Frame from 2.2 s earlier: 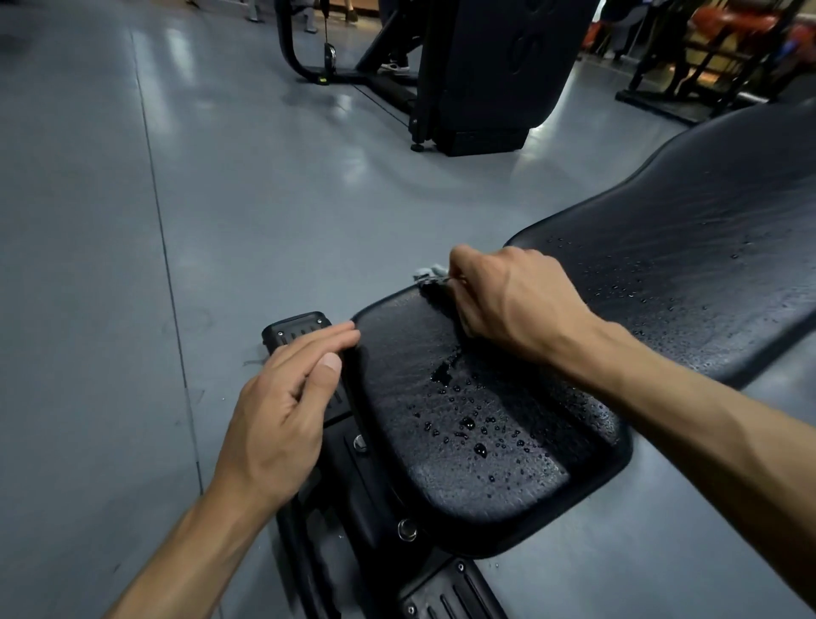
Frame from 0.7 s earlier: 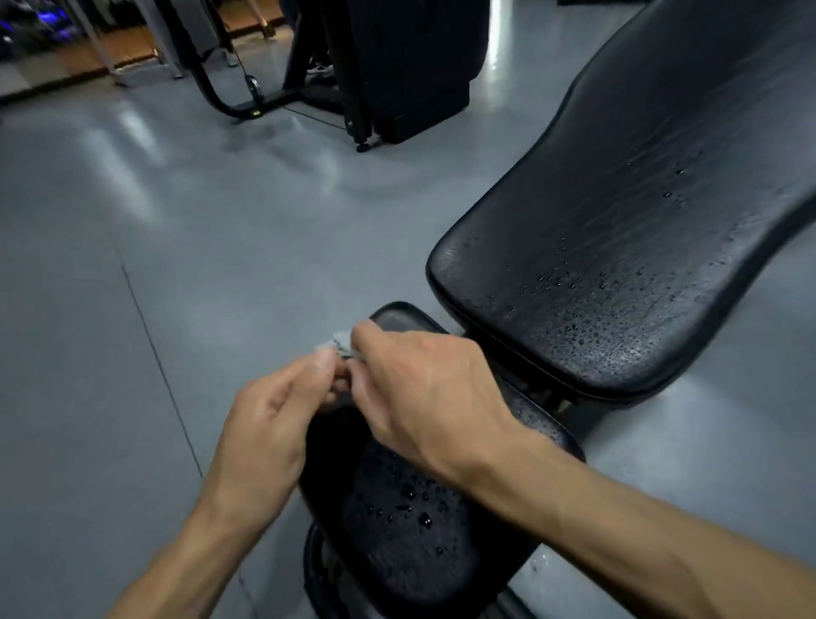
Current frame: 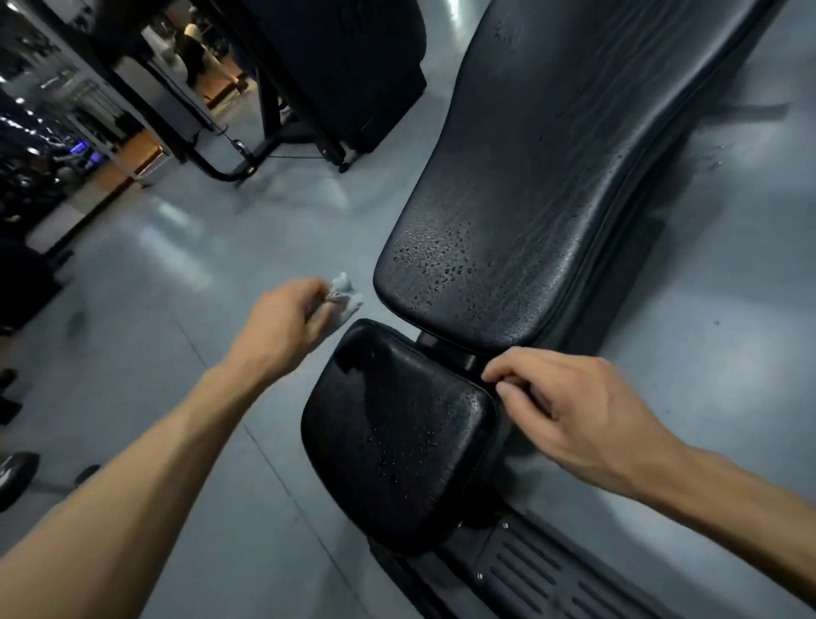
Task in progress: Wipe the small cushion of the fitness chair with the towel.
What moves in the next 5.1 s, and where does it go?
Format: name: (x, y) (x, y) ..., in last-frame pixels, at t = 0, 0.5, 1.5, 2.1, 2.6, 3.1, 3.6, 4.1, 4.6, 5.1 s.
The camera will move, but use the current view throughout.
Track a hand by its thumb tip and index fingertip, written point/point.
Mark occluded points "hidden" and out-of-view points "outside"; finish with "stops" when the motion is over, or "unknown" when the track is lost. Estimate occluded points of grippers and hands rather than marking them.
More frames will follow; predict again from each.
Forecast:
small light gray towel: (339, 296) (391, 327) (411, 334) (405, 329) (462, 373) (460, 366) (481, 369) (505, 420) (498, 439) (424, 366)
left hand: (333, 298)/(319, 313) (378, 338)/(373, 347) (406, 345)/(406, 352) (395, 337)/(396, 341) (448, 386)/(458, 378) (443, 373)/(453, 363) (459, 378)/(473, 367) (476, 417)/(487, 404) (473, 437)/(480, 420) (416, 381)/(414, 375)
right hand: (501, 388)/(488, 381) (498, 405)/(496, 399) (499, 399)/(499, 396) (497, 398)/(501, 396) (498, 398)/(501, 397) (507, 399)/(499, 396) (511, 405)/(500, 395) (515, 411)/(504, 397) (509, 412)/(504, 399) (508, 413)/(501, 401)

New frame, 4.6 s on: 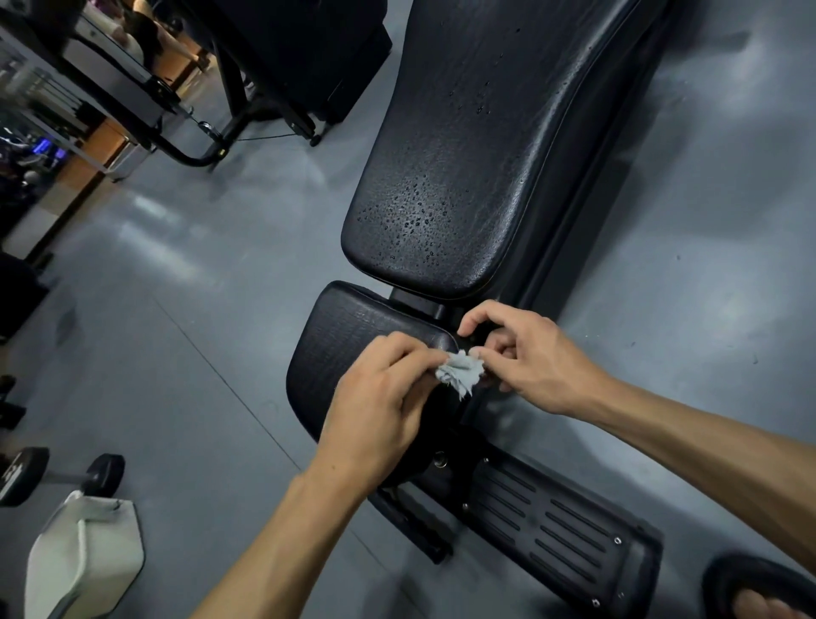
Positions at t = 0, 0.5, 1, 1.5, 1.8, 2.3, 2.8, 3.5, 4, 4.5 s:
small light gray towel: (459, 371) (389, 315) (388, 338) (350, 343) (309, 343) (314, 375) (322, 399) (328, 421) (337, 428) (387, 447)
left hand: (435, 371)/(443, 357) (383, 329)/(382, 324) (378, 348)/(379, 339) (342, 350)/(344, 339) (311, 352)/(310, 349) (317, 387)/(319, 387) (325, 405)/(326, 407) (329, 430)/(331, 430) (339, 444)/(339, 443) (379, 461)/(380, 449)

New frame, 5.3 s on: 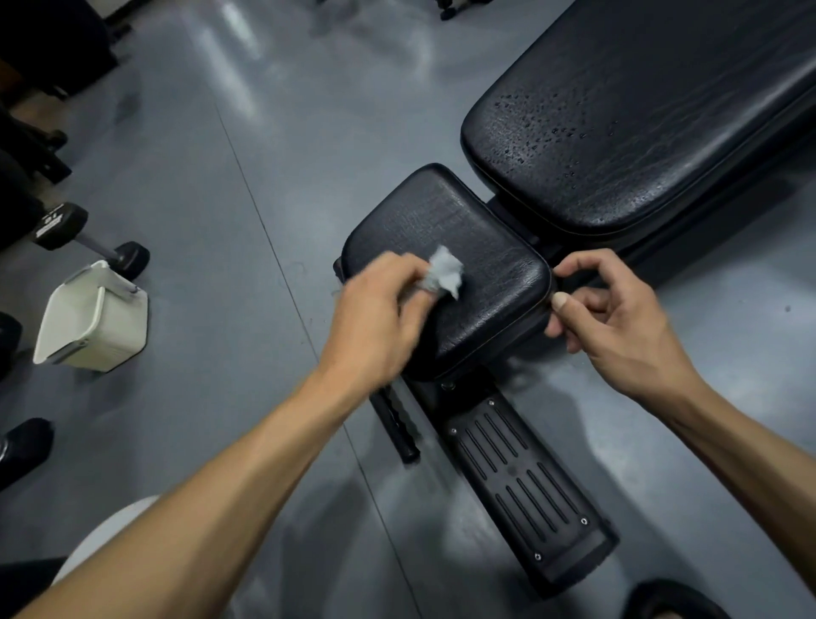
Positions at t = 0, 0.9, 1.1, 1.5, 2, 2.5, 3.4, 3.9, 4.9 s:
small light gray towel: (440, 273) (462, 311) (373, 254) (467, 232) (490, 300) (356, 367) (395, 336) (491, 248) (430, 152)
left hand: (433, 292)/(434, 284) (432, 308)/(446, 298) (368, 262)/(371, 257) (453, 241)/(456, 233) (463, 299)/(477, 283) (349, 370)/(355, 366) (393, 345)/(398, 338) (475, 263)/(481, 249) (419, 158)/(434, 150)

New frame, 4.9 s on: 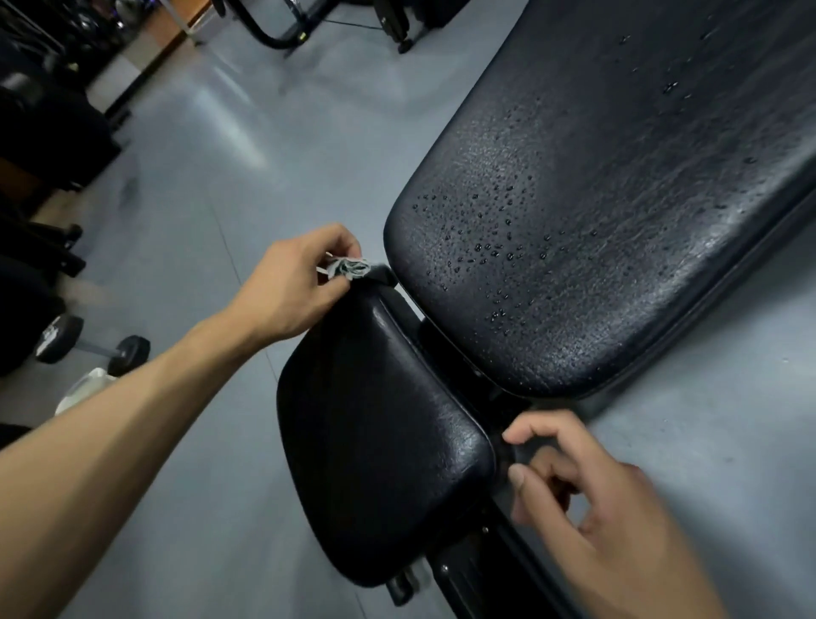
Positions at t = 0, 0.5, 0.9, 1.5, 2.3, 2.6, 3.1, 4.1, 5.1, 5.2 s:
small light gray towel: (351, 268) (374, 273) (376, 277) (381, 284) (394, 312) (413, 332) (411, 333) (494, 441) (441, 351) (474, 388)
left hand: (341, 275)/(354, 266) (370, 271)/(387, 288) (365, 277)/(385, 284) (371, 287)/(388, 290) (390, 308)/(411, 316) (402, 337)/(420, 341) (404, 332)/(422, 331) (481, 444)/(504, 437) (432, 346)/(456, 356) (469, 386)/(492, 393)
right hand: (512, 481)/(505, 450) (480, 483)/(467, 486) (510, 498)/(499, 497) (522, 493)/(508, 467) (534, 480)/(518, 453) (532, 485)/(517, 465) (547, 499)/(530, 478) (561, 478)/(548, 482) (537, 483)/(523, 487) (537, 479)/(520, 485)

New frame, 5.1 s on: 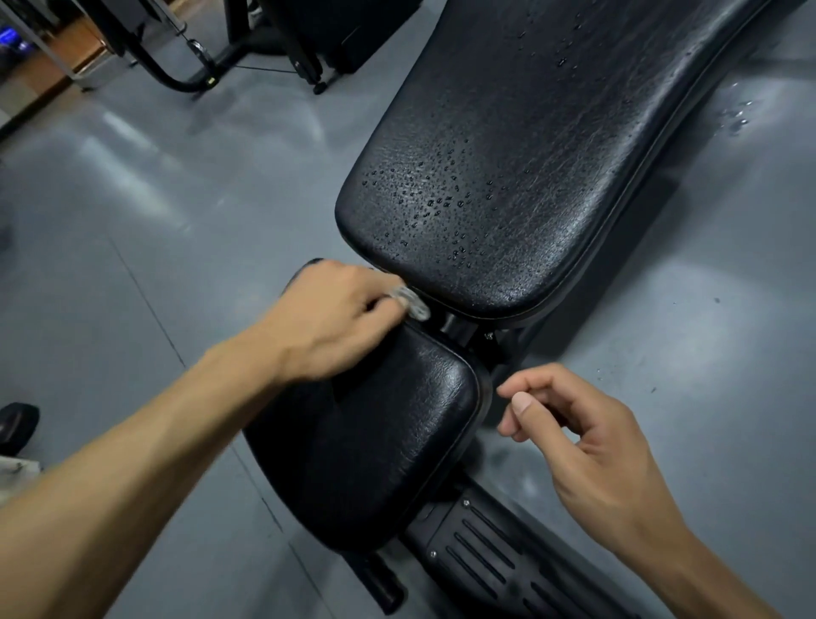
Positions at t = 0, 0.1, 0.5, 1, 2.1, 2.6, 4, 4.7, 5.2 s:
small light gray towel: (409, 303) (447, 325) (381, 281) (502, 371) (395, 287) hidden (488, 361) (451, 391) (335, 478)
left hand: (402, 294)/(423, 309) (443, 319)/(462, 331) (373, 285)/(353, 299) (481, 360)/(499, 355) (393, 290)/(384, 323) (521, 392)/(510, 385) (351, 370)/(368, 354) (338, 350)/(351, 335) (259, 380)/(274, 361)
right hand: (516, 400)/(505, 401) (515, 396)/(502, 399) (530, 403)/(515, 403) (519, 423)/(505, 418) (518, 407)/(503, 409) (540, 403)/(526, 414) (495, 394)/(488, 377) (453, 413)/(449, 399) (362, 511)/(359, 496)

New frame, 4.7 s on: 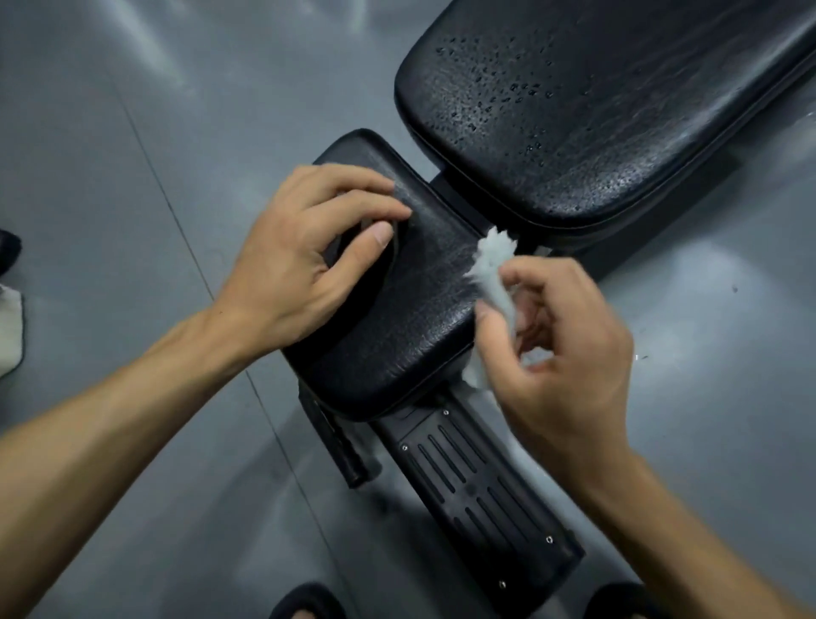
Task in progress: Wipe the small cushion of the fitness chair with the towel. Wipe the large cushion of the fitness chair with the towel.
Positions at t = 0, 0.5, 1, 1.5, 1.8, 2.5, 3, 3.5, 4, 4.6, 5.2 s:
small light gray towel: (491, 287) (354, 343) (299, 360) (232, 360) (193, 360) (301, 122) (323, 156) (317, 179) (295, 147) (304, 138) (263, 211)
left hand: (381, 220)/(395, 212) (289, 233)/(306, 221) (207, 290)/(213, 271) (210, 316)/(211, 303) (235, 315)/(236, 304) (238, 221)/(251, 198) (253, 232)/(268, 198) (261, 226)/(269, 194) (263, 219)/(270, 220) (249, 204)/(256, 254) (273, 286)/(265, 305)
right hand: (486, 310)/(489, 293) (376, 377)/(376, 363) (333, 387)/(320, 385) (320, 419)/(340, 423) (186, 355)/(198, 373) (292, 123)/(309, 132) (317, 146)/(331, 169) (317, 154)/(326, 176) (293, 135)/(311, 161) (216, 182)/(273, 214) (249, 189)/(290, 218)

